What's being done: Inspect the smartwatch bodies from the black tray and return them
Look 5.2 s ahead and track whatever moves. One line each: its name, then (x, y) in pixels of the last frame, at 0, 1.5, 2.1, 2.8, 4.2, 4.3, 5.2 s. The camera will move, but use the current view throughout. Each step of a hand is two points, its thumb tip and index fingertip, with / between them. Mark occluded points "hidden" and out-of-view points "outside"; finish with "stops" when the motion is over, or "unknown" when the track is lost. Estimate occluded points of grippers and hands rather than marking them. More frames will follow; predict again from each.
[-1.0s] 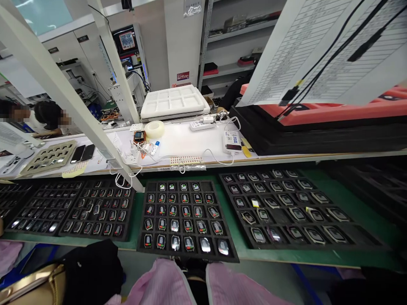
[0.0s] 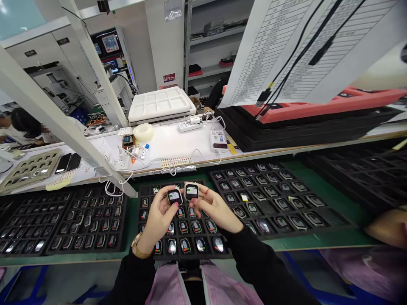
smartwatch body: (174, 197) (166, 175) (168, 169) (166, 170) (164, 206) (166, 209) (171, 198)
smartwatch body: (191, 191) (187, 173) (189, 168) (192, 168) (189, 201) (187, 203) hidden
left hand: (179, 202)/(175, 189) (176, 182)/(165, 163) (177, 177)/(168, 156) (177, 179)/(166, 156) (172, 212)/(163, 194) (173, 215)/(165, 196) (178, 209)/(168, 185)
right hand: (190, 198)/(185, 185) (194, 168)/(180, 170) (191, 174)/(179, 160) (191, 177)/(180, 159) (186, 206)/(188, 194) (186, 209)/(187, 197) (182, 202)/(172, 194)

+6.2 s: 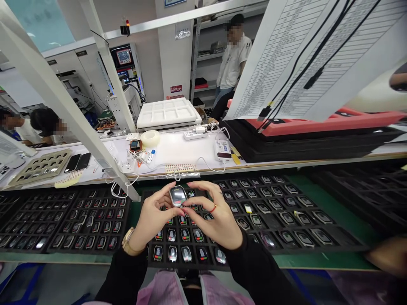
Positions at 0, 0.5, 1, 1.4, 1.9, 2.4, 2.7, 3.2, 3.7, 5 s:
smartwatch body: (178, 196) (180, 199) (147, 145) (161, 145) (163, 174) (167, 194) (167, 196) (169, 196) (169, 197) (174, 216)
clear protective film: (179, 196) (200, 192) (204, 227) (210, 220) (198, 205) (168, 193) (168, 196) (169, 196) (169, 197) hidden
left hand: (184, 210)/(175, 182) (181, 207)/(180, 187) (154, 156)/(143, 131) (167, 157)/(158, 131) (171, 184)/(162, 161) (174, 203)/(167, 180) (175, 205)/(166, 182) (178, 204)/(168, 182) (176, 205)/(169, 184) (176, 220)/(174, 210)
right hand: (188, 204)/(184, 204) (211, 195)/(208, 198) (208, 226)/(206, 220) (215, 220)/(213, 216) (198, 203)/(198, 199) (170, 190)/(171, 191) (171, 191)/(173, 192) (173, 191)/(174, 193) (174, 191)/(173, 193) (182, 217)/(174, 217)

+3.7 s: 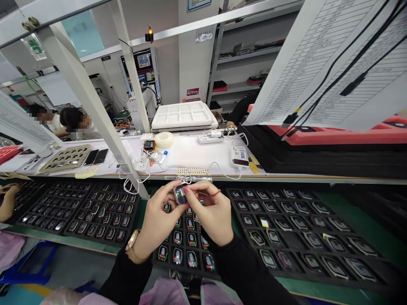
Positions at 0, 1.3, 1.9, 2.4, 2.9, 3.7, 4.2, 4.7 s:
smartwatch body: (181, 195) (181, 218) (182, 219) (184, 219) (179, 220) hidden hidden hidden
left hand: (187, 203)/(181, 182) (186, 219)/(183, 209) (181, 215)/(187, 212) (188, 220)/(190, 212) (185, 223)/(181, 213) (214, 240)/(220, 246) (197, 229)/(185, 207) unknown
right hand: (186, 189)/(185, 191) (192, 217)/(183, 216) (194, 217)/(192, 215) (193, 215)/(191, 217) (210, 213)/(205, 206) (207, 228)/(206, 214) (183, 231)/(181, 208) (192, 229)/(191, 214)

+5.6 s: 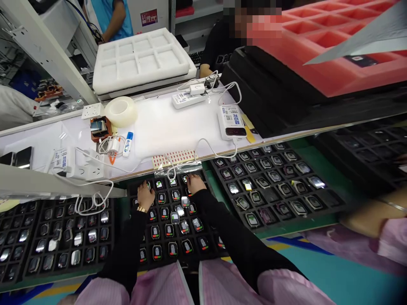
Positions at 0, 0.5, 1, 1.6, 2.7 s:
smartwatch body: (148, 186) (150, 187) (150, 189) (186, 251) outside
smartwatch body: (186, 179) (184, 178) (183, 183) (203, 247) (233, 299)
left hand: (152, 189)/(147, 181) (153, 191)/(148, 181) (156, 192)/(151, 183) (176, 233)/(176, 220) (200, 280)/(193, 258)
right hand: (187, 179)/(187, 176) (184, 174)/(186, 176) (184, 176)/(181, 178) (195, 227)/(186, 219) (214, 277)/(198, 241)

